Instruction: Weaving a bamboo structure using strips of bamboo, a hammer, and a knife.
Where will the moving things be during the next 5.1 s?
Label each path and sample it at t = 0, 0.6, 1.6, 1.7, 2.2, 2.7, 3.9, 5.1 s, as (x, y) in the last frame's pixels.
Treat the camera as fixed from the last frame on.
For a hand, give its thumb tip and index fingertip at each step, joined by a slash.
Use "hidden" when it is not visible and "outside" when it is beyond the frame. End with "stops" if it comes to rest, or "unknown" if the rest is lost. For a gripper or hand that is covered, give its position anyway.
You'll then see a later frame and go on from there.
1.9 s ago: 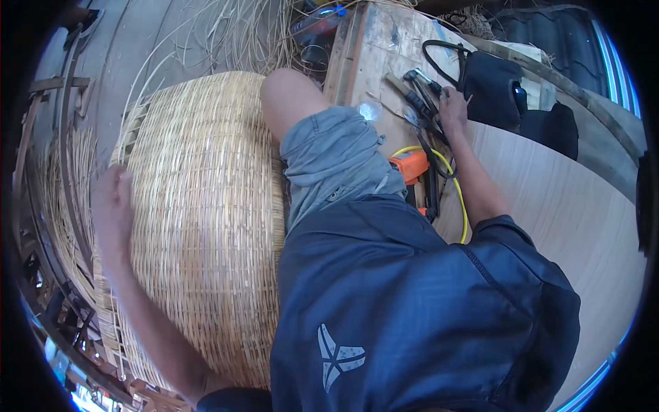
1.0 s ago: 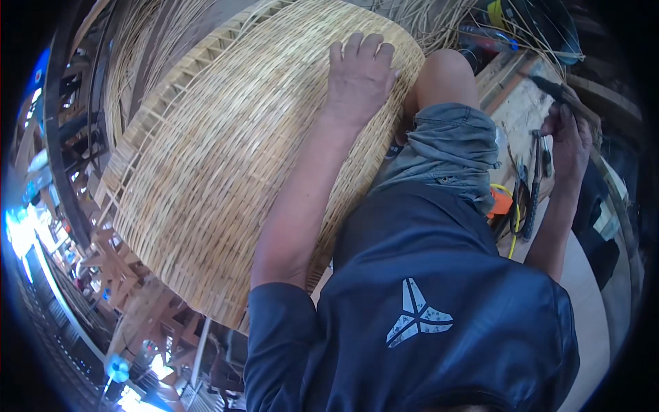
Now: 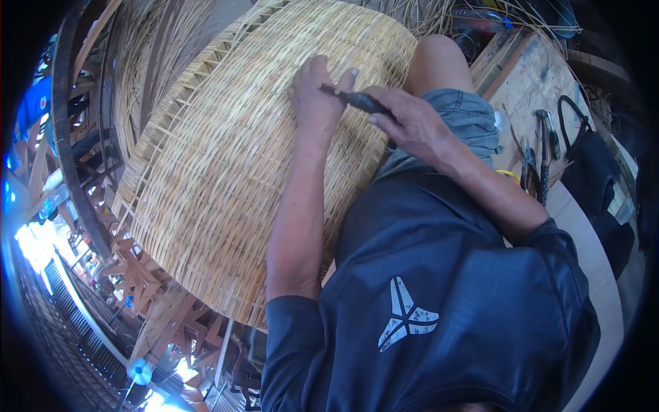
knife with black wrapped handle: (360, 101) (345, 121) (332, 141) (327, 153) (320, 107) (329, 137) (324, 190) (327, 91)
left hand: (351, 74)/(323, 60) (324, 60)/(312, 60) (303, 69)/(301, 65) (297, 71)/(295, 69) (294, 70)/(290, 67) (292, 63)/(292, 61) (259, 72)/(265, 70) (254, 78)/(269, 62)
right hand: (376, 123)/(366, 97) (364, 141)/(351, 111) (348, 154)/(333, 135) (344, 166)/(327, 147) (330, 121)/(326, 109) (342, 152)/(330, 137) (338, 199)/(323, 188) (336, 102)/(327, 100)

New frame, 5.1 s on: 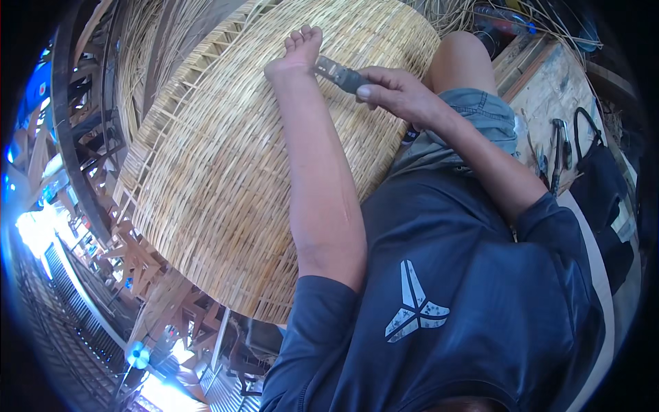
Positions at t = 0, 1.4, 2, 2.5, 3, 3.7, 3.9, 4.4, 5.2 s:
knife with black wrapped handle: (347, 79) hidden (360, 89) (349, 153) (363, 104) (362, 164) (512, 67) (552, 96) hidden
left hand: (267, 61)/(285, 44) (294, 15)/(310, 17) (333, 60)/(328, 56) (329, 58)/(323, 55) (331, 57)/(326, 53) (332, 60)/(325, 56) (333, 58)/(325, 58) (209, 88)/(204, 78) (140, 231)/(149, 220)
right hand: (359, 93)/(348, 90) (516, 9)/(520, 3) (369, 100)/(381, 108) (361, 169)/(367, 168) (370, 115)/(382, 129) (385, 192)/(372, 180) (524, 96)/(483, 74) (552, 108)/(553, 85) (536, 75)/(538, 56)

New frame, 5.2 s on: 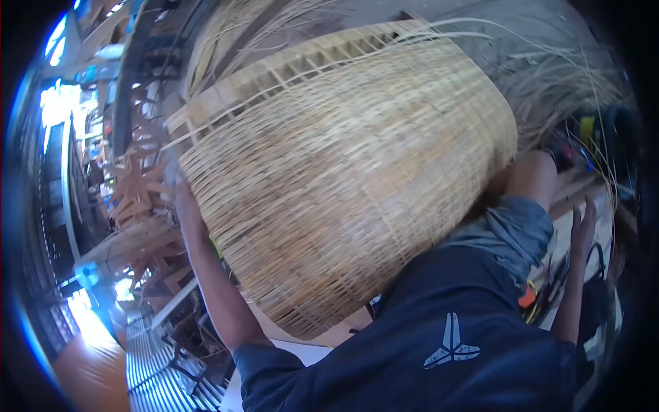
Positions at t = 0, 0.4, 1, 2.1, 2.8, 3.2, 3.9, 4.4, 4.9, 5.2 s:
long thin bamboo strip: (273, 88) (253, 101) (276, 99) (267, 100) (272, 94) (278, 89) (262, 103) (267, 99) (265, 101) (257, 100)
left hand: (178, 178)/(190, 171) (162, 139)/(175, 137) (120, 218)/(113, 216) (97, 239)/(98, 231) (118, 191)/(118, 200) (93, 272)/(87, 265) (167, 144)/(171, 161) (159, 159)/(166, 163) (156, 163)/(162, 170) (166, 145)/(165, 156)
right hand: (576, 207)/(584, 193) (372, 94)/(370, 81) (413, 80)/(414, 71) (387, 20)/(383, 17) (383, 45)/(381, 37) (359, 65)/(356, 61) (361, 75)/(361, 55) (355, 76)/(358, 62) (329, 90)/(329, 68) (295, 103)/(297, 75)

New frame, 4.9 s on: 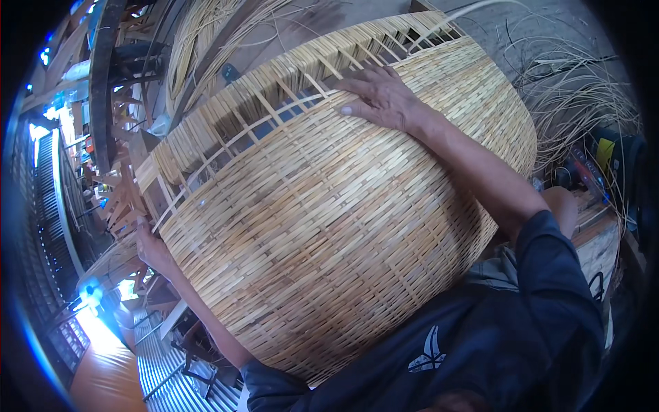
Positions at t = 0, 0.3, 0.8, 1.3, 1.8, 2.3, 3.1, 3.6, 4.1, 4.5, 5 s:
long thin bamboo strip: (257, 124) (247, 129) (235, 151) (208, 177) (187, 195) (233, 153) (302, 106) hidden hidden hidden hidden
long thin bamboo strip: (468, 8) (468, 8) (468, 8) (468, 8) (468, 8) (468, 8) (498, 30) (554, 39) (551, 51) (543, 85) (498, 58)
left hand: (139, 214)/(148, 214) (144, 202)/(146, 212) (207, 183)/(199, 173) (146, 196)/(143, 188) (159, 214)/(168, 222) (154, 221)/(163, 214) (163, 164)/(148, 147) (405, 88)/(371, 61) unknown
right hand: (341, 112)/(339, 77) (299, 136)/(299, 91) (258, 169)/(251, 127) (235, 192)/(223, 151) (202, 222)/(190, 185) (191, 234)/(175, 196) (440, 50)/(446, 47) unknown

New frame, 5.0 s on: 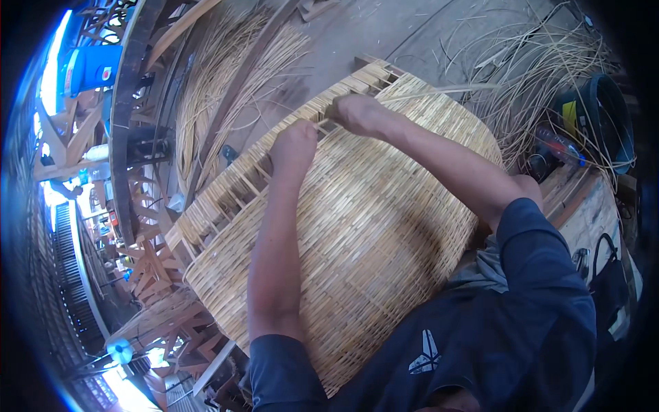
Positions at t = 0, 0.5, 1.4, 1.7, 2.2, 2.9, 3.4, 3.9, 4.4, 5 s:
metal cutting snips: hidden hidden (556, 296) (556, 296) (567, 301) (497, 260) (460, 206) (462, 224) (506, 206) (574, 246)
long thin bamboo strip: (396, 98) (389, 93) (206, 207) (185, 244) (216, 257) (464, 306) (493, 317) (480, 338) (486, 338) (418, 165)
left hand: (310, 128)/(307, 131) (316, 130)/(307, 128) (228, 149)/(231, 155) (201, 175)/(184, 176) (133, 245)/(116, 231) (421, 198)/(411, 175) (441, 208)/(433, 201) (434, 221)/(434, 209) (423, 218)/(422, 203) (394, 180)/(394, 155)
right hand: (337, 119)/(338, 117) (343, 121)/(345, 122) (610, 202)/(611, 192) (576, 272)/(577, 269) (568, 287)/(571, 281) (485, 273)/(481, 262) (446, 228)/(446, 219) (460, 242)/(454, 230) (506, 225)/(506, 211) (472, 183)/(442, 141)

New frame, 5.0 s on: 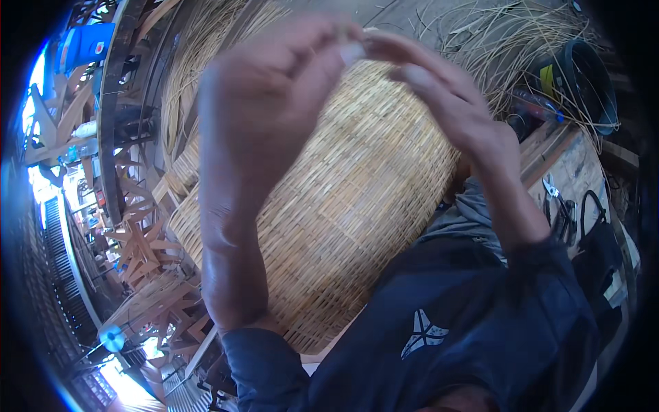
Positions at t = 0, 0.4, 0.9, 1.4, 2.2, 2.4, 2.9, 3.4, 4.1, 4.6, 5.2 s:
long thin bamboo strip: (348, 33) (313, 54) (287, 75) (249, 80) (279, 74) (263, 112) (263, 110) (258, 110) (243, 126) (238, 127) (226, 130)
left hand: (330, 47)/(331, 35) (319, 77)/(302, 75) (266, 108)/(259, 104) (230, 120)/(228, 123) (230, 128)/(226, 129) (220, 133)/(214, 134) (175, 180)/(174, 179) (194, 176)/(193, 178) (211, 164)/(207, 165) (176, 178)/(172, 181) (135, 267)/(129, 270)
right hand: (416, 71)/(388, 48) outside (300, 98)/(295, 98) (258, 104)/(260, 103) (259, 120)/(254, 116) (283, 99)/(282, 95) (284, 97)/(294, 96) (285, 78)/(289, 75) (262, 78)/(253, 73) (281, 92)/(296, 86) (321, 37)/(327, 28)

